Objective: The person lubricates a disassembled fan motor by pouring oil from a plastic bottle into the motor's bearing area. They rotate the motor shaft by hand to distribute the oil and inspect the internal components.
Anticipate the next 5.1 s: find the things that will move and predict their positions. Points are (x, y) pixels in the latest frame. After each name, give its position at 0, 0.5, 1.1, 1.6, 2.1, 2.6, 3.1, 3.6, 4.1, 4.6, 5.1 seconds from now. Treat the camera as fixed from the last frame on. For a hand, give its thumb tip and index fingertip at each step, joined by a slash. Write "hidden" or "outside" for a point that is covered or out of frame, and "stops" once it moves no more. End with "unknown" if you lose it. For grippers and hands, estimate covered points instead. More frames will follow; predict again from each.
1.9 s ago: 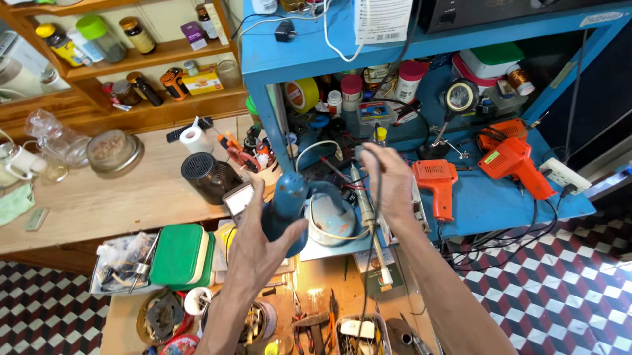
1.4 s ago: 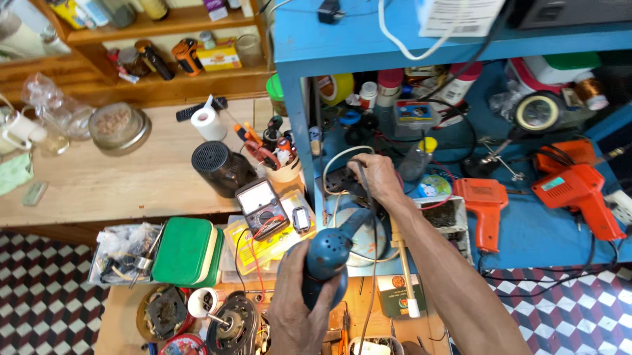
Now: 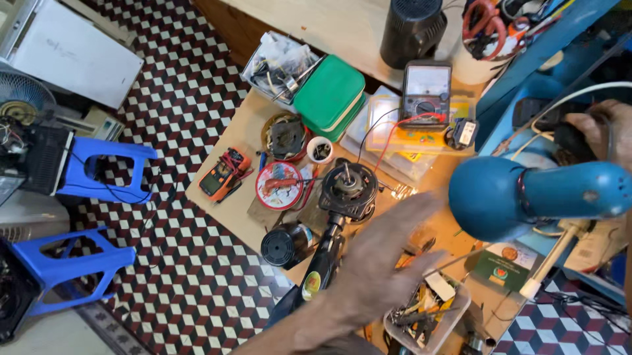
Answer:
clear oil bottle with green cap: (358, 243) (358, 243) (358, 243) (358, 243) (358, 243) (358, 243) (358, 243) (358, 243) (358, 243) (358, 241) (369, 256)
left hand: (436, 260)/(422, 210) (304, 299)/(298, 273) (308, 313)/(313, 277) (303, 314)/(306, 274) (294, 319)/(301, 277) (294, 322)/(300, 276) (293, 309)/(296, 278) (301, 301)/(309, 276) (313, 294)/(313, 258) (340, 245)/(331, 232) (338, 244)/(330, 230)
right hand: (571, 114)/(582, 115) (406, 281)/(395, 286) (326, 275)/(320, 273) (324, 274)/(319, 270) (319, 275)/(315, 273) (317, 287)/(314, 276) (322, 299)/(323, 283) (337, 310)/(332, 297) (378, 267)/(369, 262) (376, 232)/(355, 233) (384, 241)/(368, 242)

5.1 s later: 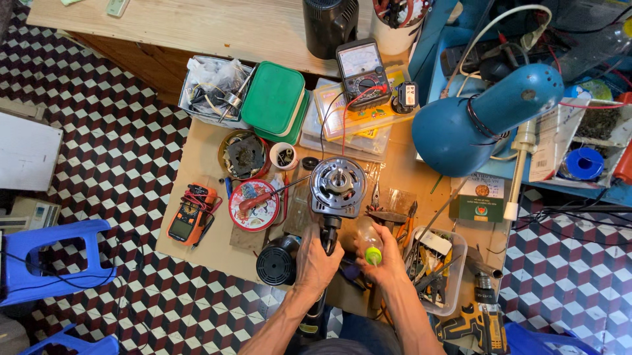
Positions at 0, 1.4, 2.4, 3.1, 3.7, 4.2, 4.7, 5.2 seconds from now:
clear oil bottle with green cap: (368, 242) (401, 187) (397, 181) (396, 180) (394, 177) (398, 174) (415, 228) (394, 184)
right hand: (376, 222)/(362, 230) (396, 199)/(415, 190) (385, 196)/(411, 179) (381, 197)/(409, 178) (380, 193)/(408, 174) (385, 188)/(418, 168) (431, 225)/(417, 224) (405, 171)/(389, 176)

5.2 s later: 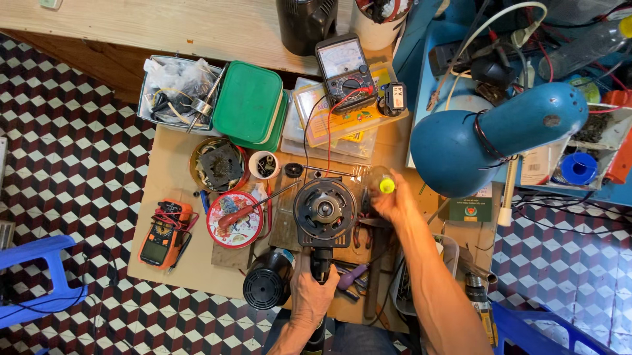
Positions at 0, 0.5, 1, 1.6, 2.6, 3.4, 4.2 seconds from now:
fan motor with black neck: (324, 223) (324, 216) (324, 214) (325, 211) (339, 246) (365, 260) (377, 269)
clear oil bottle with green cap: (380, 183) (384, 171) stops
open blue tin can with rags: hidden hidden hidden hidden (313, 205) (306, 235) (283, 249)
left hand: (332, 266)/(317, 251) (331, 260)/(316, 245) (335, 257)/(315, 239) (333, 326)/(297, 287) (352, 354)/(315, 307) (318, 288)/(287, 240) (297, 266)/(280, 235)
right hand: (391, 168)/(374, 174) (393, 162)/(377, 164) (359, 257)/(348, 252) (304, 252)/(313, 253) (315, 294)/(319, 285) (334, 309)/(339, 299) (344, 322)/(344, 305)

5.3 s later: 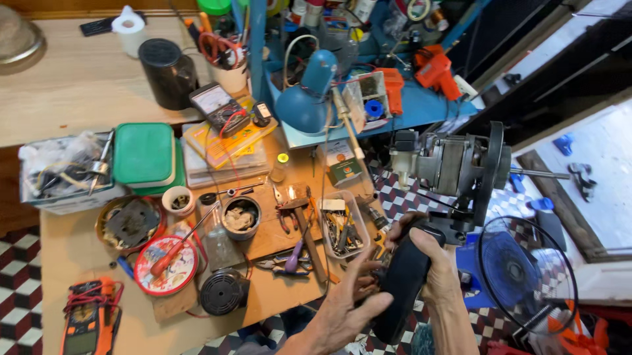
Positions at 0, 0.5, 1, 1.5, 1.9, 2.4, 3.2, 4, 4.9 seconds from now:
fan motor with black neck: (452, 182) (484, 195) (451, 198) (442, 183) (453, 186) (460, 196) (399, 230) (369, 230) (371, 223)
left hand: (385, 300)/(371, 251) (374, 300)/(379, 284) (368, 302)/(373, 284) (356, 289)/(359, 273) (357, 290)/(360, 272) (367, 299)/(370, 279) (343, 285)/(343, 258) (363, 289)/(360, 257) (275, 228)/(273, 223)
right hand: (413, 233)/(408, 219) (436, 245)/(430, 228) (416, 247)/(408, 231) (418, 231)/(400, 218) (430, 236)/(410, 220) (437, 255)/(414, 238) (391, 289)/(375, 271) (378, 287)/(368, 278) (366, 275)/(353, 258)

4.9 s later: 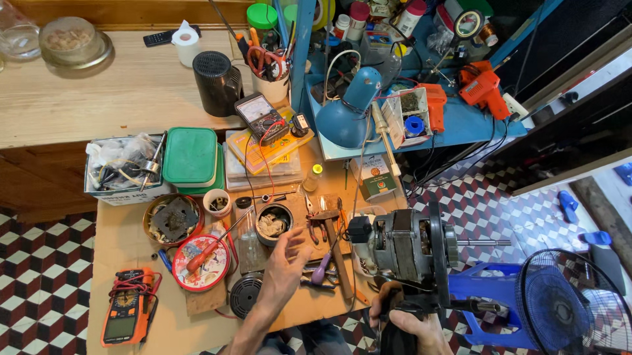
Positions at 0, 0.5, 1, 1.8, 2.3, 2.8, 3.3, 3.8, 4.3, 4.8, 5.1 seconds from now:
fan motor with black neck: (407, 254) (424, 237) (417, 216) (386, 219) (383, 220) (403, 225) (411, 237) (381, 239) (403, 251) (428, 260) (436, 260)
clear oil bottle with green cap: (312, 178) (314, 180) (309, 180) (300, 148) (293, 128) (351, 116) (366, 126) (338, 141) (398, 134) (466, 143) (504, 148)
left hand: (306, 246)/(305, 239) (302, 176)/(317, 190) (301, 173)/(315, 177) (293, 153)/(300, 151) (307, 135)/(294, 119) (365, 127)/(343, 105) (389, 137)/(359, 112) (364, 156)/(328, 122) (425, 152)/(399, 107) (485, 161)/(473, 124) (511, 160)/(497, 119)
right hand: (396, 311)/(383, 288) (404, 275)/(394, 262) (413, 259)/(398, 249) (388, 268)/(376, 249) (388, 268)/(372, 254) (406, 280)/(386, 266) (408, 296)/(389, 277) (381, 300)/(369, 272) (398, 313)/(379, 286) (416, 317)/(394, 296) (425, 320)/(401, 293)

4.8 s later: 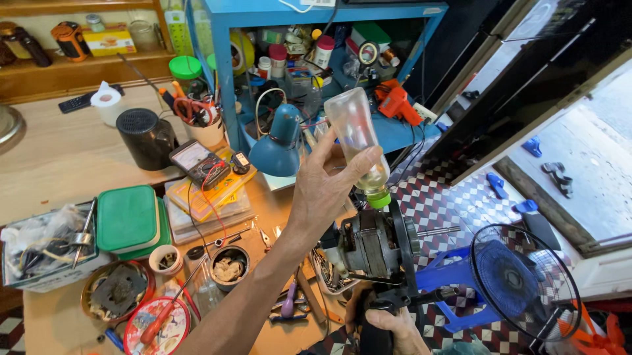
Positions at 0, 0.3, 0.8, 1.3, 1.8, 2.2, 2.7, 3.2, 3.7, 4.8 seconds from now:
fan motor with black neck: (373, 254) (381, 252) (387, 246) (384, 242) (382, 241) (378, 238) (378, 237) (379, 234) (379, 234) (394, 235)
clear oil bottle with green cap: (357, 145) (390, 142) (405, 142) (407, 140) (410, 139) (404, 134) (402, 132) (401, 132) (404, 131) (321, 142)
left hand: (374, 156)/(363, 126) (396, 150)/(385, 118) (409, 151)/(400, 122) (406, 145)/(403, 127) (411, 147)/(407, 125) (403, 141)/(406, 124) (401, 140)/(402, 124) (402, 139)/(404, 118) (406, 139)/(406, 119) (305, 138)/(324, 137)
right hand: (372, 312)/(353, 299) (381, 312)/(360, 294) (383, 300)/(368, 286) (384, 297)/(370, 278) (383, 290)/(370, 274) (382, 286)/(366, 276) (381, 283)/(366, 274) (384, 283)/(364, 277) (385, 284)/(362, 275) (381, 287)/(366, 272)

